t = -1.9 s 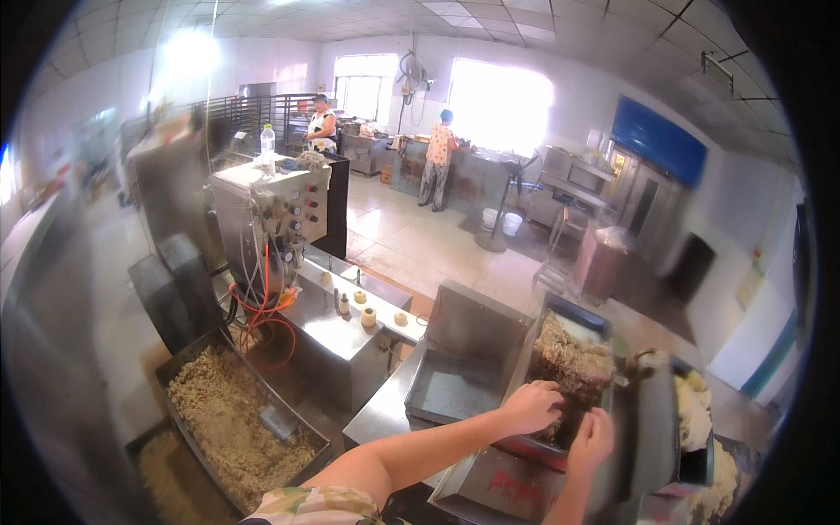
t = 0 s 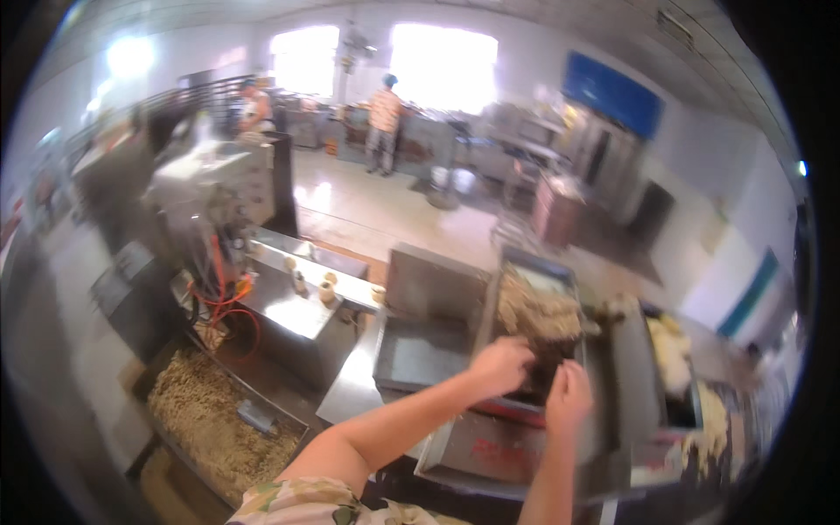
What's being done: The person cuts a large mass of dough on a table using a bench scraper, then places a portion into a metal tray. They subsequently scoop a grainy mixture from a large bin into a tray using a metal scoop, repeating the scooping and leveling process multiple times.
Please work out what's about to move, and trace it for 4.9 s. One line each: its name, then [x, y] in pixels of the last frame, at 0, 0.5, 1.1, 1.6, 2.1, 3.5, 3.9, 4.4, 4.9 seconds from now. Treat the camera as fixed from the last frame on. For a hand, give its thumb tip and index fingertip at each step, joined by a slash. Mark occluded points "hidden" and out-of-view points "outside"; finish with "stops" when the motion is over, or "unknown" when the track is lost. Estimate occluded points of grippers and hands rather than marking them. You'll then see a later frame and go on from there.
square metal scoop tray: [424, 354] [424, 354] [438, 339] [447, 331] [390, 332] [281, 465] [288, 462] [293, 454] [298, 457]
small metal bench scraper: [257, 417] [257, 417] [257, 417] [257, 417] [257, 417] [279, 397] [278, 393] [272, 377] [167, 396]
left hand: [519, 365]/[530, 356] [509, 356]/[531, 352] [400, 331]/[386, 325] [406, 339]/[401, 339] [350, 368]/[349, 355] [289, 480]/[292, 481] [304, 472]/[304, 473] [309, 466]/[311, 467] [308, 463]/[313, 460]
right hand: [563, 369]/[565, 369] [565, 369]/[568, 368] [584, 347]/[581, 344] [591, 333]/[587, 331] [592, 332]/[589, 330] [289, 407]/[289, 388] [293, 414]/[280, 386] [285, 381]/[277, 371] [169, 385]/[165, 387]

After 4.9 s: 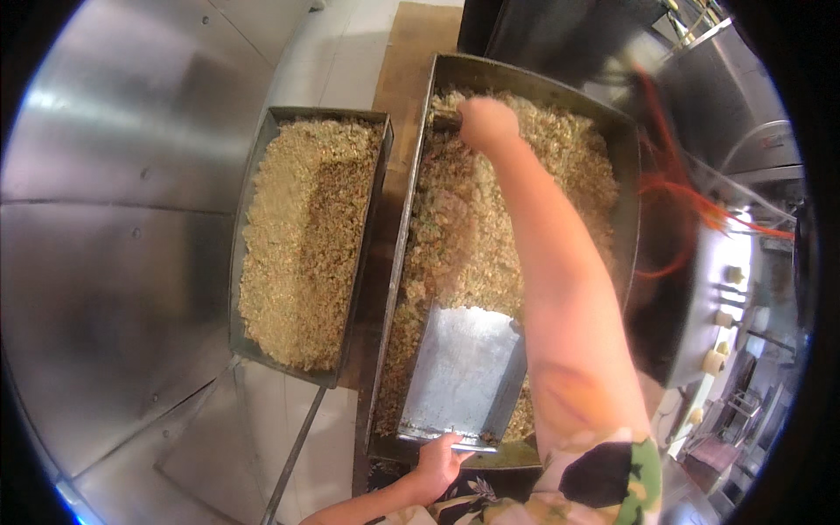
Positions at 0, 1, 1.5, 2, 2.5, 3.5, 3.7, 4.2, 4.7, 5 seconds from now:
small metal bench scraper: [449, 123] [554, 164] [604, 190] [585, 214] [480, 330] [518, 219] [518, 268] [492, 384] [610, 391] [603, 373]
left hand: [458, 433]/[464, 432] [453, 416]/[452, 413] [448, 426]/[445, 423] [452, 425]/[450, 425] [450, 417]/[446, 415] [454, 422]/[453, 419] [454, 417]/[453, 415] [452, 407]/[453, 405] [441, 414]/[440, 409] [424, 427]/[423, 418]
right hand: [472, 124]/[464, 115] [483, 352]/[481, 342] [604, 198]/[602, 190] [578, 228]/[575, 228] [485, 336]/[480, 319] [519, 216]/[515, 218] [513, 261]/[508, 257] [485, 389]/[489, 368] [580, 372]/[600, 343] [576, 332]/[569, 317]

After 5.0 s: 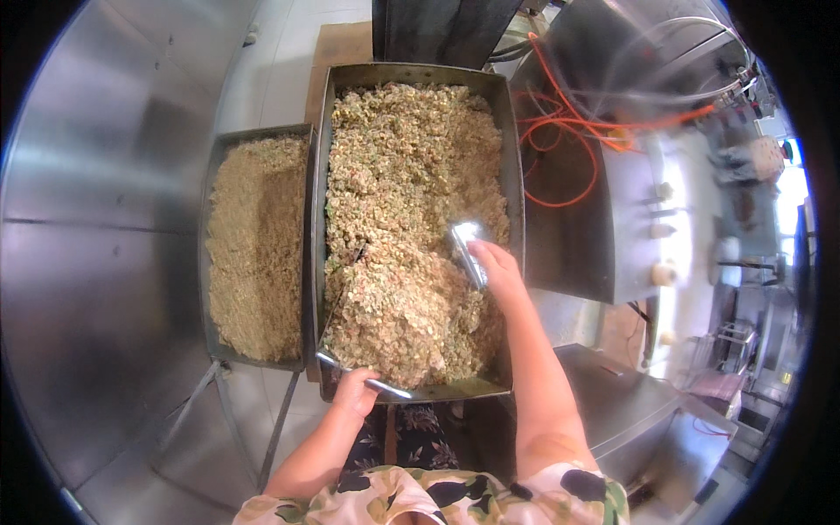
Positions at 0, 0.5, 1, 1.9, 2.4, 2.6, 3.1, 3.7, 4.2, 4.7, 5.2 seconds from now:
square metal scoop tray: [387, 323] [393, 314] [405, 325] outside outside hidden [673, 485] [398, 344] [345, 365] [348, 358] [335, 360]
small metal bench scraper: [470, 251] [452, 286] stops
left hand: [372, 371]/[371, 364] [346, 362]/[345, 333] [329, 360]/[336, 321] outside unknown
right hand: [476, 252]/[470, 243] [472, 254]/[458, 258] [505, 283]/[487, 277] outside outside outside outside outside outside outside [492, 396]/[500, 379]

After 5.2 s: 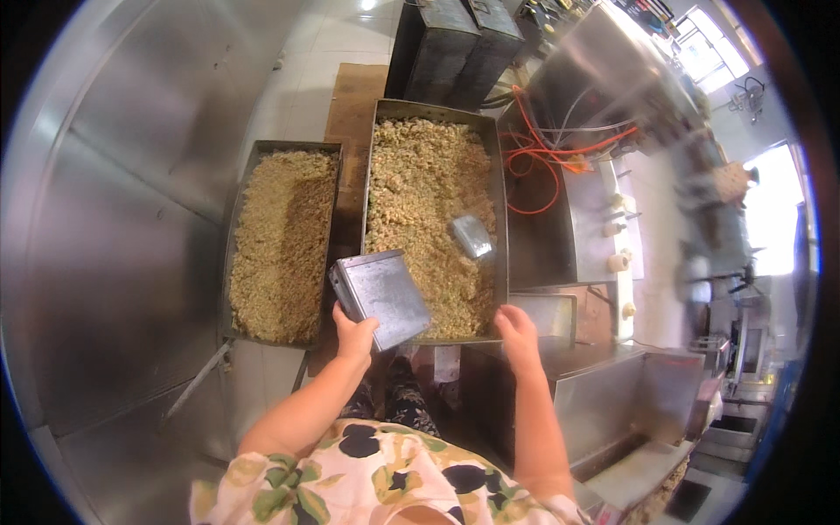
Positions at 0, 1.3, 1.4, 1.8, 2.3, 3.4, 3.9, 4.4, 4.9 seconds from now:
square metal scoop tray: [381, 299] [384, 283] [385, 283] [385, 287] [387, 298] [395, 307] [395, 302] [403, 288] [422, 270]
small metal bench scraper: [471, 236] [497, 235] [496, 260] [470, 261] [417, 172] [424, 120] [431, 179] [431, 206] [464, 234]
left hand: [376, 321]/[347, 297] [379, 306]/[352, 298] [380, 307]/[352, 299] [379, 311]/[356, 304] [384, 328]/[362, 320] [388, 334]/[363, 330] [383, 330]/[367, 322] [390, 299]/[381, 301] [438, 244]/[433, 245]
right hand: [500, 316]/[503, 308] [494, 258]/[498, 254] [491, 282]/[496, 277] [462, 272]/[467, 267] [421, 182]/[415, 173] [435, 123]/[431, 119] [442, 191]/[440, 188] [438, 223]/[436, 215] [454, 250]/[453, 244]

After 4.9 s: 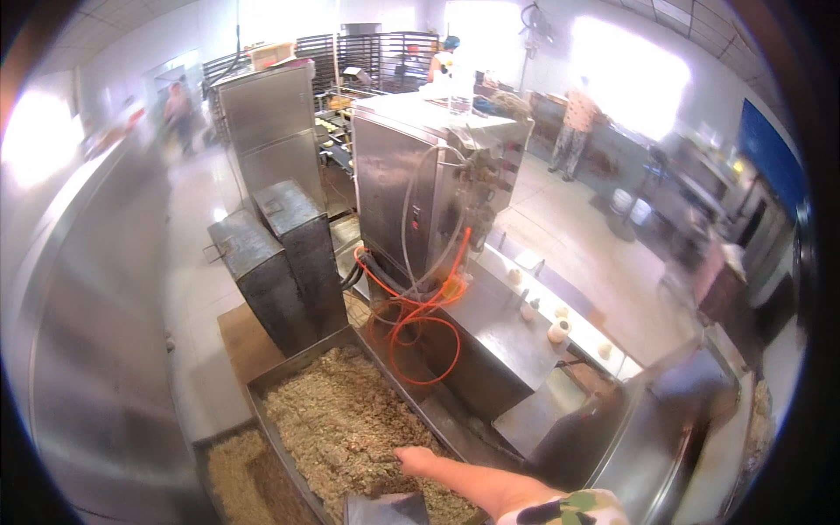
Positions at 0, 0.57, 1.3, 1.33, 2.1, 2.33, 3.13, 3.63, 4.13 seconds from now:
square metal scoop tray: [385, 511] [386, 512] [398, 518] [399, 523] outside outside [419, 523] [415, 519] [408, 519]
small metal bench scraper: [398, 454] [373, 404] [379, 363] [370, 371] [379, 468] [387, 504] [288, 392] [352, 443] [379, 469]
left hand: [379, 486]/[379, 481] [390, 492]/[394, 489] outside outside outside outside outside outside outside
right hand: [403, 464]/[399, 458] [384, 412]/[379, 406] [383, 389]/[381, 384] [382, 383]/[379, 379] [391, 469]/[386, 468] [399, 498]/[393, 498] [297, 389]/[299, 389] [360, 448]/[349, 447] [395, 470]/[385, 466]

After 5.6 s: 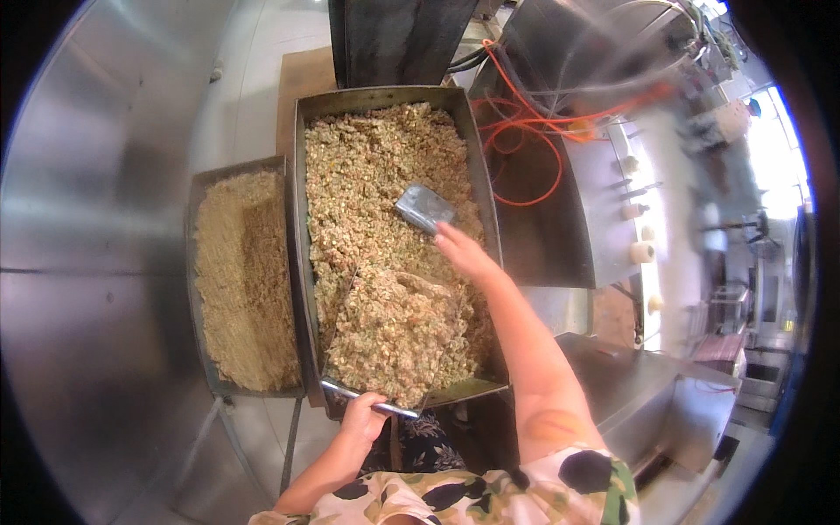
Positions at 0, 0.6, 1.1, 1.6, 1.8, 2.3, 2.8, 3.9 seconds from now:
square metal scoop tray: [390, 341] [381, 358] [426, 446] hidden hidden hidden [665, 511] [606, 524]
left hand: [380, 396]/[380, 391] [340, 416]/[328, 388] [337, 478]/[346, 441] outside unknown
right hand: [435, 239]/[438, 223] [464, 296]/[451, 274] [546, 434]/[525, 423] outside outside outside outside outside

